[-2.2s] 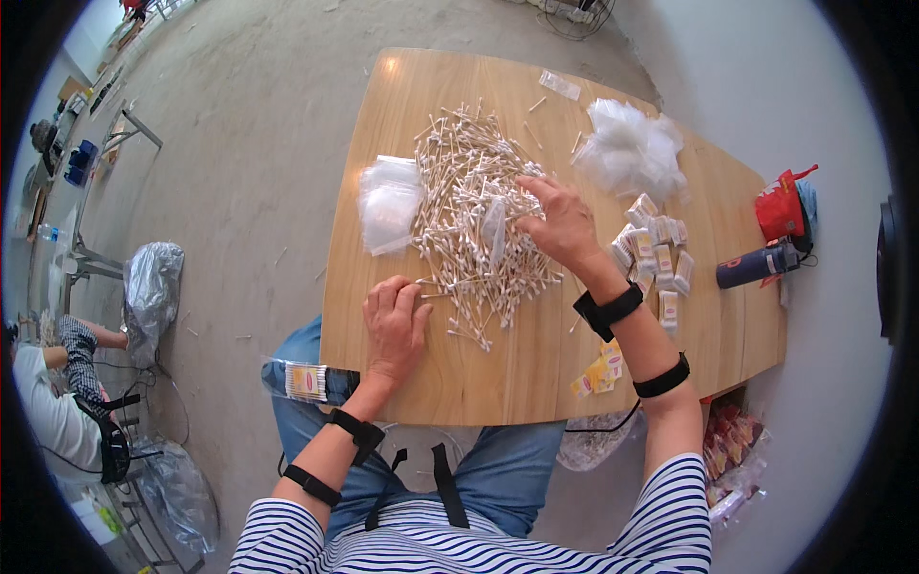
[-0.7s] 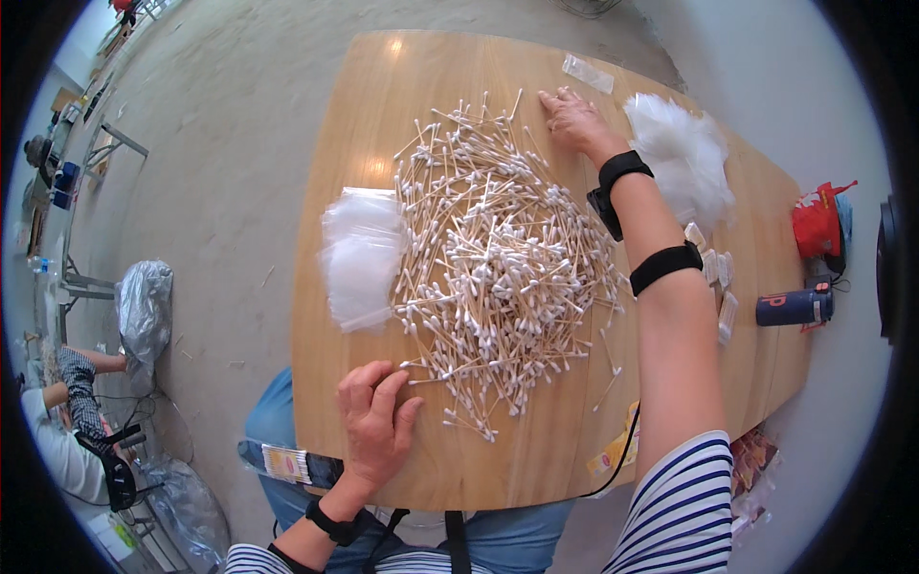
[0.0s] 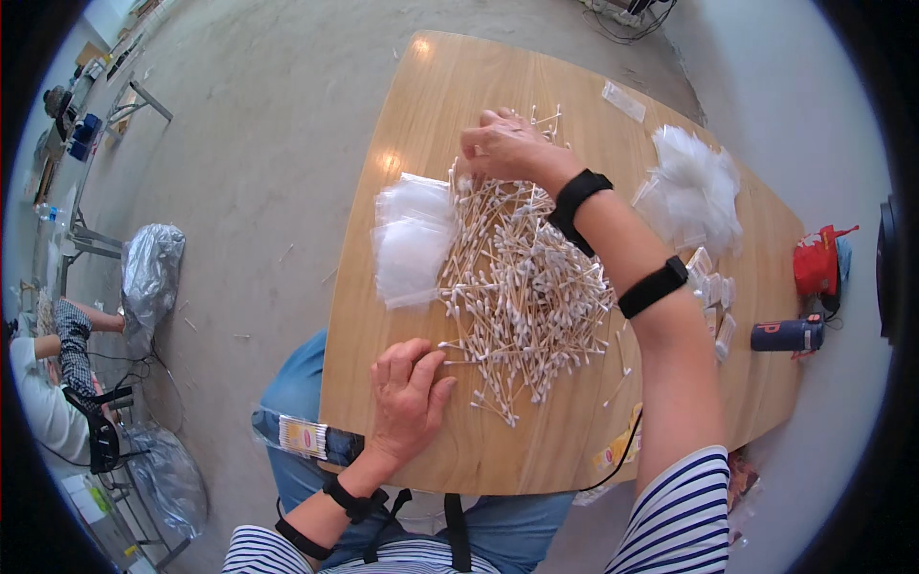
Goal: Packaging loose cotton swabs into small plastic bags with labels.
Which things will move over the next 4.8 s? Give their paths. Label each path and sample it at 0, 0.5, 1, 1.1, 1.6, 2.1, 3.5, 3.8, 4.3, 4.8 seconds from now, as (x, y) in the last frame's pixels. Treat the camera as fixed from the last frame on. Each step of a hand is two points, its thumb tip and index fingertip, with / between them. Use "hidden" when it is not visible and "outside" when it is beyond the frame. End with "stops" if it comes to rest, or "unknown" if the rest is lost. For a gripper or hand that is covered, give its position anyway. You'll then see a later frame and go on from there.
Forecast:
pile of loose cotton swabs: (520, 276) (529, 284) (528, 281) (527, 277) (528, 298) (553, 304) (535, 356) stops
left hand: (449, 384)/(439, 360) (446, 382)/(438, 358) (447, 381)/(440, 356) (445, 379)/(436, 355) (450, 371)/(441, 350) (480, 421)/(484, 407) (480, 551)/(494, 535) outside outside/(513, 567) outside
right hand: (471, 166)/(472, 158) (495, 172)/(489, 147) (550, 155)/(563, 151) (552, 167)/(565, 170) (599, 235)/(610, 220) (589, 334)/(601, 313) (518, 560)/(522, 555) outside (515, 570)/(519, 563) (520, 573)/(528, 568)

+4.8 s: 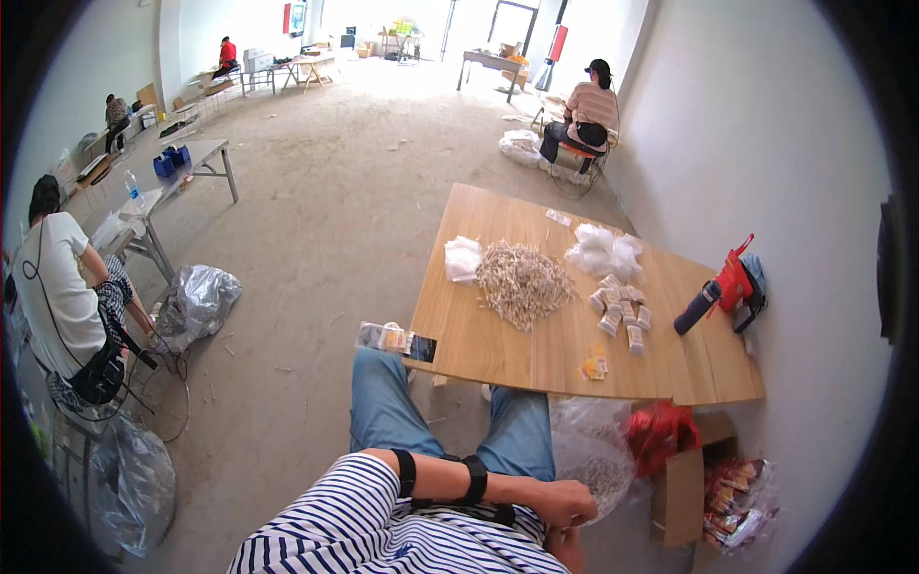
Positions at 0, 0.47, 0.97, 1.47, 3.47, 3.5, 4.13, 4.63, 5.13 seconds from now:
white tissue: hidden hidden (607, 449) (554, 363) hidden hidden (546, 466) hidden hidden
left hand: (563, 526)/(568, 525) (556, 503)/(560, 497) (575, 445)/(588, 432) (528, 360)/(523, 362) (281, 441)/(316, 445) (264, 458)/(306, 460) (395, 488)/(404, 502) (571, 465)/(638, 464) (495, 395)/(453, 398)
right hand: (556, 518)/(562, 513) (560, 508)/(565, 503) (611, 473)/(605, 476) (584, 362)/(566, 365) (593, 473)/(575, 462) (613, 496)/(574, 487) (628, 437)/(593, 451) (677, 500)/(664, 511) (693, 479)/(688, 472)

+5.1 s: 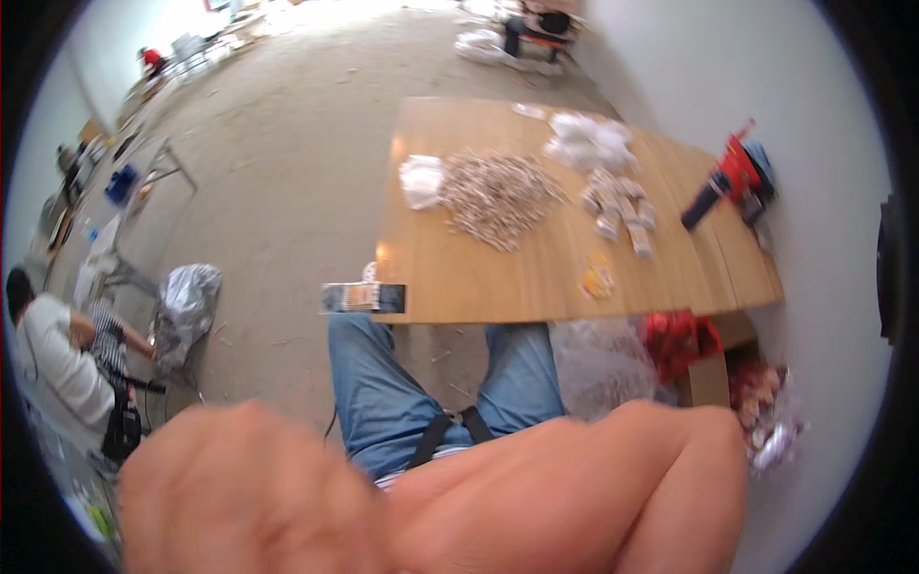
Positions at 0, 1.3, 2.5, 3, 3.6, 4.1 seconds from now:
white tissue: hidden (535, 558) (369, 312) (368, 330) (400, 463) (583, 536)
left hand: (409, 452)/(359, 448) (494, 479)/(493, 395) (323, 341)/(347, 301) (373, 361)/(351, 316) (314, 361)/(314, 335) (360, 378)/(358, 348)
right hand: (714, 511)/(711, 498) (546, 301)/(541, 317) (424, 281)/(403, 276) (354, 380)/(339, 300) (402, 473)/(426, 449) (677, 482)/(654, 485)

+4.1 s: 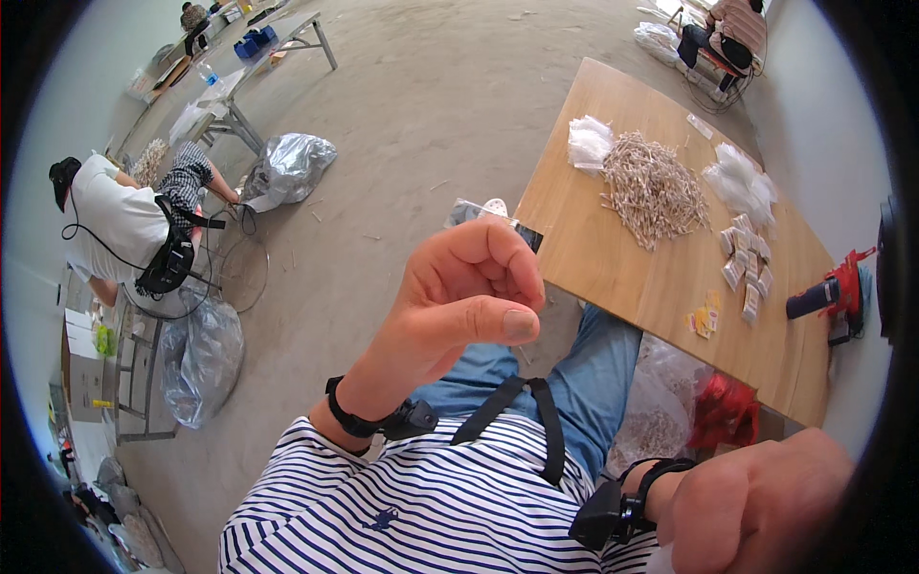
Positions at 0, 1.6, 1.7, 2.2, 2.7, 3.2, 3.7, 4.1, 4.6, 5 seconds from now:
white tissue: (661, 560) hidden hidden outside (645, 572) (652, 566) (652, 489) (583, 512) (580, 514) hidden

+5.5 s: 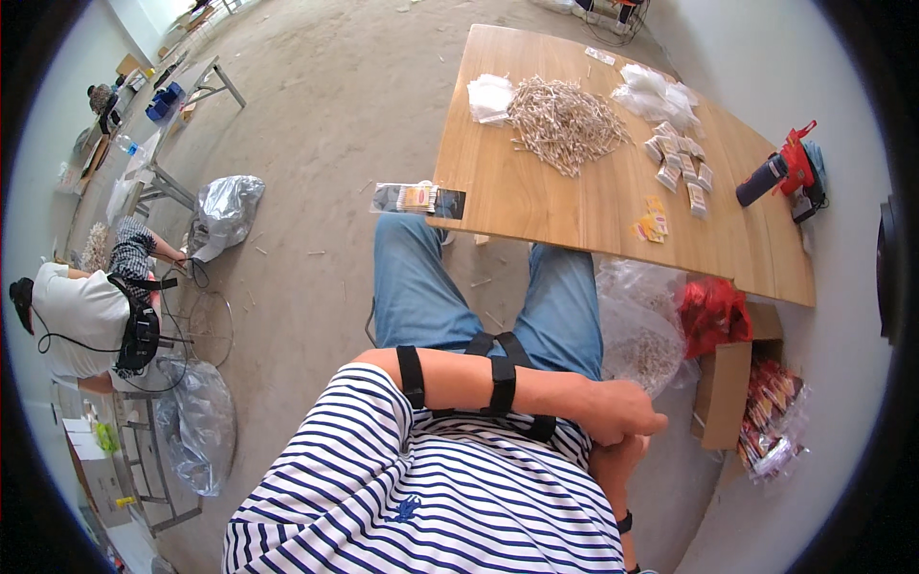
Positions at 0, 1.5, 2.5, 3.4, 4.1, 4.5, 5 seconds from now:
left hand: (621, 436)/(641, 426) (602, 416)/(623, 411) (501, 265)/(511, 234) (520, 261)/(526, 212) (519, 270)/(521, 209) stops
right hand: (608, 425)/(616, 415) (593, 430)/(600, 419) (554, 195)/(559, 193) (541, 207)/(540, 206) (537, 202)/(540, 200) (541, 183)/(547, 184) (566, 177)/(564, 177)

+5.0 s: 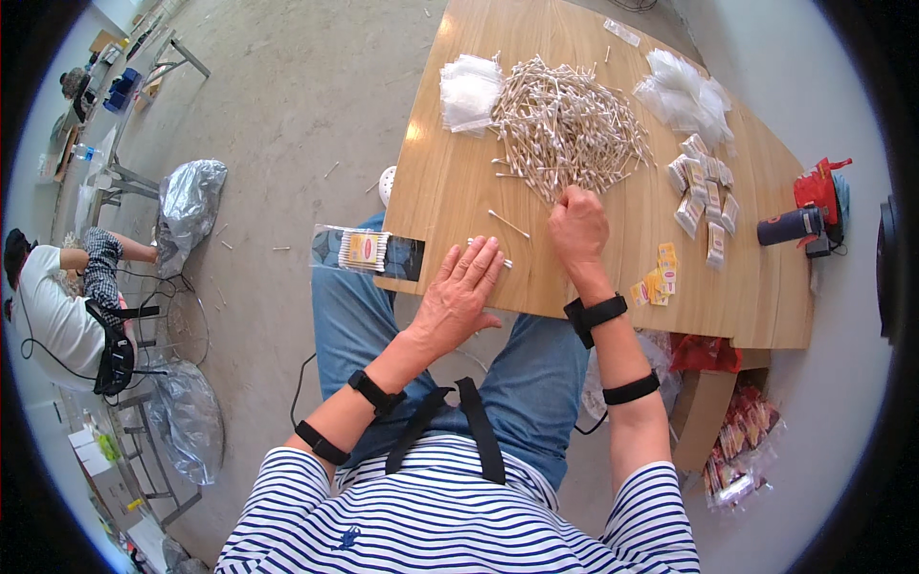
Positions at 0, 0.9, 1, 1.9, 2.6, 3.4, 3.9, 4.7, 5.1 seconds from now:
wooden cotton swab: (508, 224) (494, 233) (494, 234) (500, 242) (500, 240) hidden hidden hidden hidden
wooden cotton swab: hidden (497, 230) (497, 231) (518, 225) (518, 225) (506, 239) (498, 248) hidden hidden
wooden cotton swab: hidden hidden hidden hidden (597, 206) (504, 235) (501, 245) hidden hidden
pair of wooden cotton swabs: hidden hidden hidden hidden hidden hidden hidden (575, 214) (521, 226)
left hand: (491, 326)/(501, 256) (490, 328)/(499, 253) (491, 328)/(498, 250) (502, 328)/(505, 237) stops
right hand: (564, 204)/(562, 203) (511, 241)/(510, 240) (512, 241)/(511, 239) (566, 210)/(569, 209) (600, 219)/(602, 220) (511, 237)/(510, 236) (550, 213)/(551, 212) (582, 228)/(586, 227) (538, 243)/(541, 242)

